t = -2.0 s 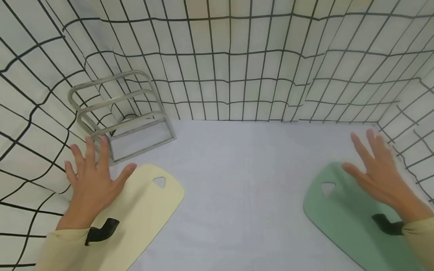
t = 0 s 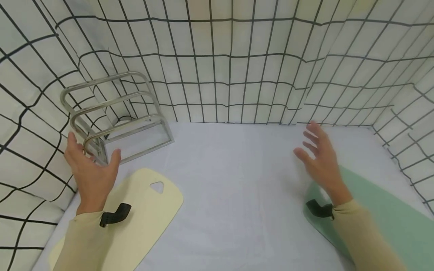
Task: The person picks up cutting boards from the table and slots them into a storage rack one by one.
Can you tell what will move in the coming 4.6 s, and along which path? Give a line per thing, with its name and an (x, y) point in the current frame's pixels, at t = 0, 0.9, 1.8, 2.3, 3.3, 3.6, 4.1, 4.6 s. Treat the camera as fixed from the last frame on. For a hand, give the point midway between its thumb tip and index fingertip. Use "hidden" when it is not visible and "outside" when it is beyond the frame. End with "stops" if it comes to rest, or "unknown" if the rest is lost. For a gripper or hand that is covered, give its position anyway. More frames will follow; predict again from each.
left hand: (89, 141) (80, 138) (74, 139) stops
right hand: (292, 135) (263, 134) (240, 128) (230, 127) (206, 128) (199, 128) (186, 127) (179, 126)

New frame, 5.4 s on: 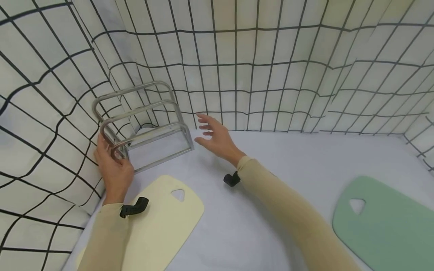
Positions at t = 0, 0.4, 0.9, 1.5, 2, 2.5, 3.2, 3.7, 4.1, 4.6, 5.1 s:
metal wire storage rack: (144, 126) (144, 126) (144, 126) (144, 126) (145, 125) (145, 126) (147, 128) (150, 130) (154, 130) (158, 129) (165, 129)
left hand: (104, 145) (104, 146) (104, 144) (104, 145) (104, 147) (105, 146) (105, 147) (108, 146) (112, 145) (115, 145) (122, 142)
right hand: (189, 127) (184, 127) (180, 126) (174, 123) (174, 123) (175, 124) (178, 127) (181, 129) (184, 129) (188, 129) (193, 130)

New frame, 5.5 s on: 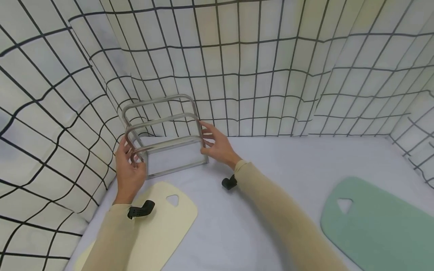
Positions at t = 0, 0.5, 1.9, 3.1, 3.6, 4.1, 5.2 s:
metal wire storage rack: (166, 135) (173, 135) (187, 132) (205, 131) (212, 132) (220, 131) (234, 131)
left hand: (126, 149) (133, 147) (146, 143) (164, 141) (172, 140) (180, 139) (194, 138)
right hand: (193, 136) (199, 136) (212, 137) (229, 138) (236, 138) (244, 139) (258, 140)

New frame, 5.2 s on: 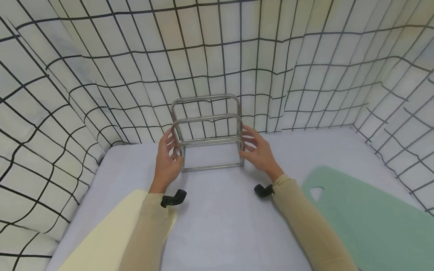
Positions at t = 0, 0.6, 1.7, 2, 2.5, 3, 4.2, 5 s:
metal wire storage rack: (208, 132) (212, 131) (216, 131) (216, 131) (218, 131) (220, 131) (224, 130) (226, 130)
left hand: (168, 142) (172, 141) (177, 141) (177, 141) (179, 141) (181, 141) (185, 141) (187, 141)
right hand: (232, 139) (236, 139) (240, 138) (241, 138) (243, 138) (244, 137) (249, 137) (250, 137)

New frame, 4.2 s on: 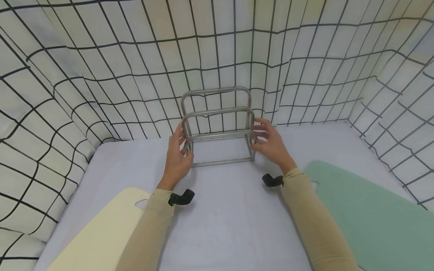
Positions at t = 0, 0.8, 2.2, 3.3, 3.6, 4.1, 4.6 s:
metal wire storage rack: (218, 126) (220, 126) (227, 125) stops
left hand: (179, 137) (180, 138) (187, 137) stops
right hand: (244, 133) (245, 133) (252, 132) stops

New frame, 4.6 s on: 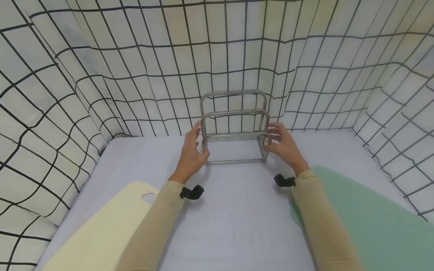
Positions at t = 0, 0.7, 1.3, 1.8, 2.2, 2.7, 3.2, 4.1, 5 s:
left hand: (195, 135) (187, 144) (192, 148) (192, 148) (203, 153) (215, 161) (229, 171) (256, 194) (279, 212)
right hand: (257, 136) (265, 142) (270, 147) (276, 152) (282, 156) (291, 159) (300, 161) (313, 170) (324, 172)

